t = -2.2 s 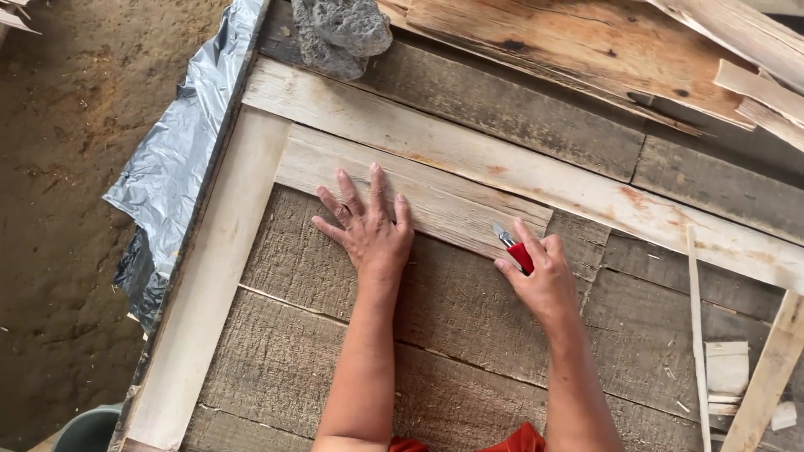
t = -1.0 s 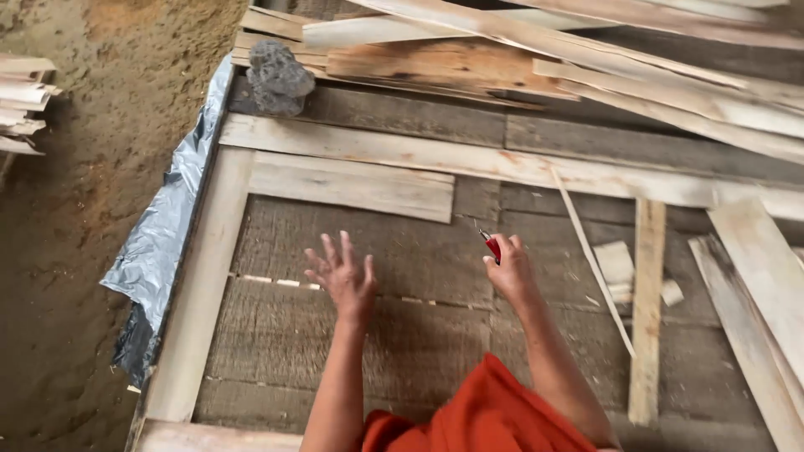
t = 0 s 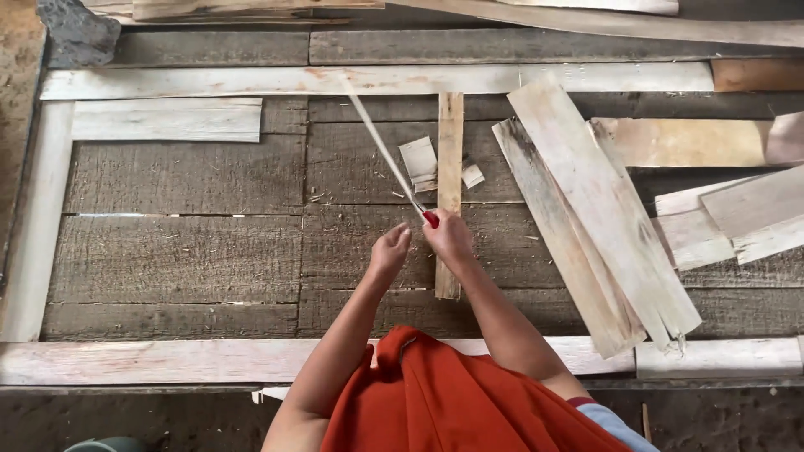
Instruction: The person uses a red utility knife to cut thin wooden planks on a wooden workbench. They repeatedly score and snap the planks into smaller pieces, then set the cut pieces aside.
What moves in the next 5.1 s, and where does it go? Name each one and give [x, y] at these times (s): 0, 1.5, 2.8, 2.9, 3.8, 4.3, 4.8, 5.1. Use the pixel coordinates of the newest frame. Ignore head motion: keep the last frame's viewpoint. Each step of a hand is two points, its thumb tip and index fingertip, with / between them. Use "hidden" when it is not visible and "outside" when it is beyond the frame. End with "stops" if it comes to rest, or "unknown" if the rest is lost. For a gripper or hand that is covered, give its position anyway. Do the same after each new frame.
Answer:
red utility knife: [430, 218] [445, 179] [448, 211] [451, 215] [572, 238] [605, 235] [615, 209] [548, 215]
wide pale veneer plank with brown stains: [605, 211] [605, 211] [605, 211] [605, 211] [605, 211] [605, 199] [515, 178] [437, 182]
long thin wood strip: [383, 148] [427, 113] [409, 162] [420, 168] [543, 312] stops
bunch of small veneer scraps: [422, 164] [418, 166] [425, 214] [427, 224] [480, 329] stops
left hand: [410, 231]/[409, 225] [413, 175]/[399, 158] [421, 218]/[416, 217] [425, 229]/[421, 229] [524, 288]/[523, 281] [571, 254]/[572, 245] [524, 212]/[523, 199] [441, 206]/[435, 197]
right hand: [424, 225]/[428, 223] [443, 188]/[447, 178] [421, 219]/[437, 208] [427, 223]/[442, 218] [569, 242]/[576, 236] [610, 235]/[610, 232] [611, 205]/[607, 188] [551, 215]/[544, 193]

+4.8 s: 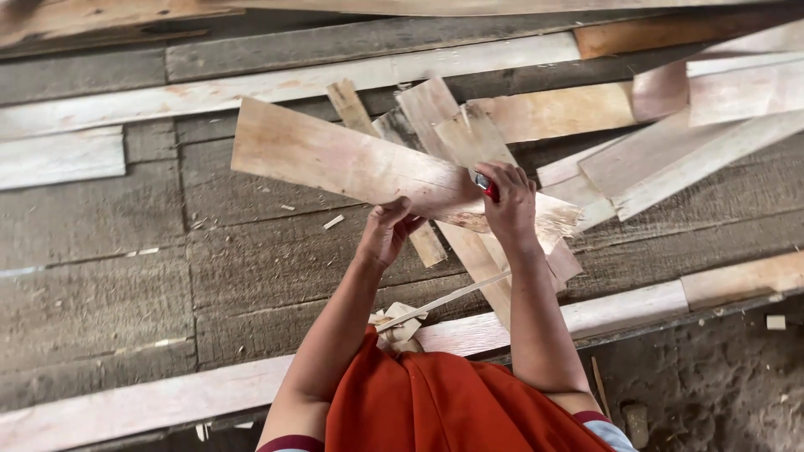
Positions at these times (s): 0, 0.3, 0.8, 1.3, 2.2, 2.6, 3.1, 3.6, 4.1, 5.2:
red utility knife: [489, 190] [429, 206] [402, 230] [413, 220] [352, 238] [357, 233] [306, 260] [301, 259] [285, 261] [278, 264]
narrow wooden straightedge slat: [384, 173] [384, 173] [384, 173] [391, 175] [332, 177] [338, 180] [275, 206] [272, 206] [258, 205] [263, 207]
wide pale veneer plank with brown stains: [396, 172] [318, 189] [234, 236] [221, 234] [252, 214] [253, 215] [247, 213] [252, 202] stops
left hand: [410, 205]/[410, 192] [325, 214]/[322, 204] [230, 256]/[233, 261] [219, 252]/[220, 257] [288, 204]/[279, 180] [299, 208]/[285, 182] [273, 231]/[252, 198] [272, 224]/[254, 186] stops
right hand: [485, 185]/[476, 170] [433, 205]/[419, 185] [390, 239]/[403, 215] [398, 235]/[416, 213] [334, 242]/[348, 205] [342, 240]/[355, 201] [293, 265]/[297, 224] [289, 266]/[294, 223] [270, 272]/[279, 224] [262, 274]/[272, 226]

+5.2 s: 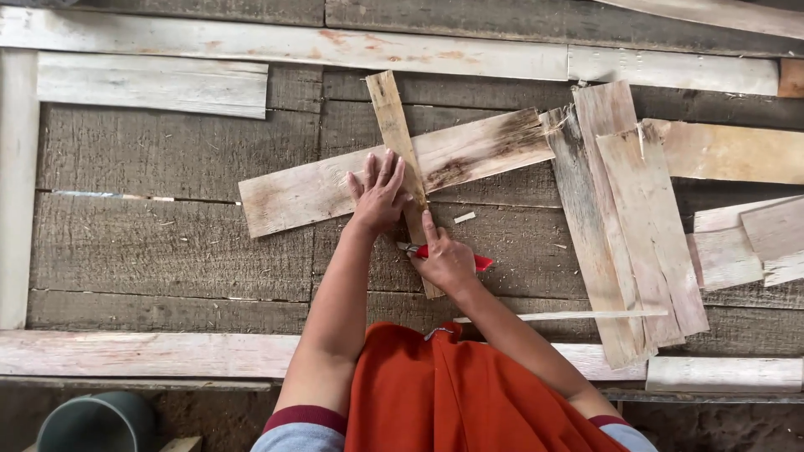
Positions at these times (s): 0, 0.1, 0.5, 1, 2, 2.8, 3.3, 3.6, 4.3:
red utility knife: [425, 252] [423, 252] [424, 253] [424, 251] [428, 250] [427, 251] [444, 149] [424, 153] [419, 158]
right hand: [407, 260]/[424, 211] [406, 261]/[424, 212] [407, 259]/[425, 214] [409, 257]/[426, 213] [413, 256]/[428, 212] [413, 255]/[426, 214] [441, 161]/[446, 158] [421, 165]/[428, 162] [417, 165]/[425, 166]

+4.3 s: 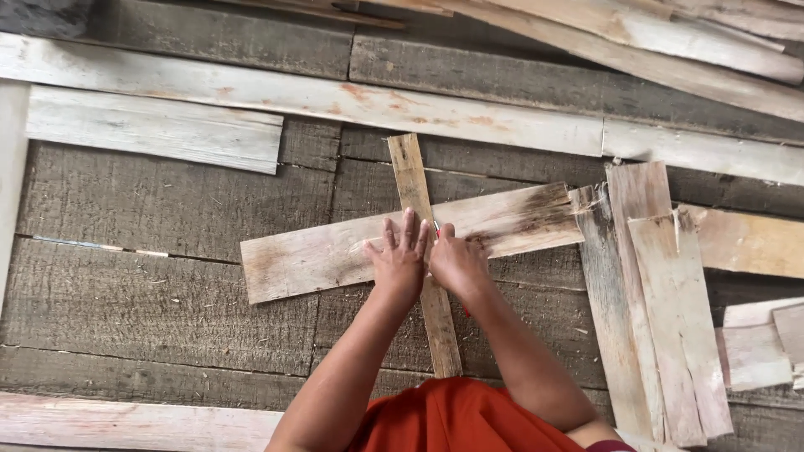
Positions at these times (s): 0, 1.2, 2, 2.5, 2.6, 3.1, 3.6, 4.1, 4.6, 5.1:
red utility knife: [438, 235] [447, 236] [437, 229] [443, 255] [445, 262] [449, 288] [446, 227] [437, 226] [434, 228] [446, 269]
right hand: [437, 245]/[444, 242] [442, 247]/[448, 239] [425, 226]/[438, 229] [437, 259]/[445, 256] [443, 270]/[448, 261] [447, 302]/[453, 286] [439, 236]/[447, 235] [433, 224]/[439, 226] [429, 227]/[437, 230] [438, 280]/[449, 267]

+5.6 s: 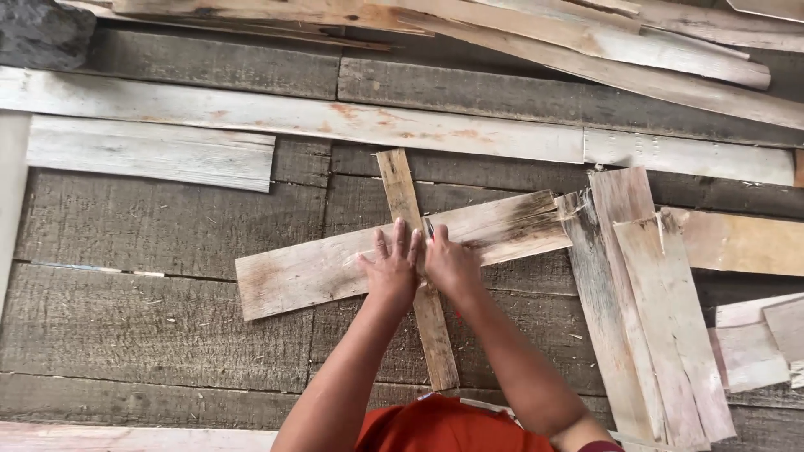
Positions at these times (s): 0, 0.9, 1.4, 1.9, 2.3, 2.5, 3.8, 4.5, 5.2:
red utility knife: [432, 235] [432, 248] [435, 267] [446, 299] [487, 363] [487, 363] [483, 356] [467, 309] [445, 306]
wide pale veneer plank with brown stains: [393, 255] [394, 256] [396, 255] [395, 257] [393, 262] [392, 261] [329, 272] stops
short dark-stained split veneer piece: hidden hidden hidden hidden hidden [500, 229] [527, 288] stops
right hand: [425, 245]/[434, 245] [422, 239]/[429, 240] [430, 271]/[438, 269] [446, 312]/[452, 298] [471, 289]/[484, 288] [512, 251]/[516, 253] [472, 338]/[483, 311] [454, 309]/[468, 279] [443, 318]/[444, 287]

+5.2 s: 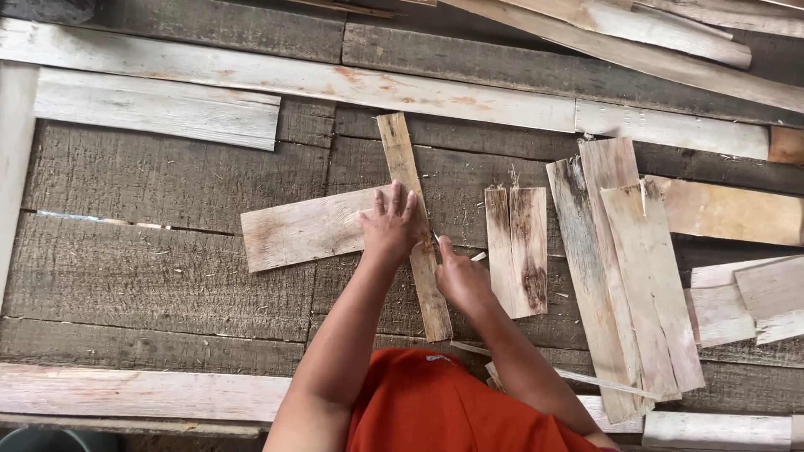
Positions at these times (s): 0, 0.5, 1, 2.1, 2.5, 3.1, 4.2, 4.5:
red utility knife: [442, 254] [480, 252] [432, 221] [457, 311] [465, 265] [468, 238] [428, 258] [428, 256]
narrow wooden straightedge slat: [416, 227] [466, 227] [457, 226] [457, 226] [457, 226] [459, 219] [413, 223] [412, 222]
wide pale veneer plank with brown stains: [328, 227] [336, 229] [340, 233] [379, 219] [344, 259] [331, 239] stops
left hand: [419, 243]/[414, 198] [409, 255]/[394, 205] [392, 257]/[393, 226] [366, 222]/[362, 209] [361, 223]/[355, 207] [382, 270]/[402, 225] [402, 226]/[396, 194] [407, 228]/[397, 193]
right hand: [439, 273]/[440, 245] [457, 266]/[483, 250] [415, 230]/[429, 223] [429, 306]/[440, 290] [446, 249]/[452, 237] [455, 244]/[469, 234] [421, 273]/[432, 238] [422, 273]/[432, 236]

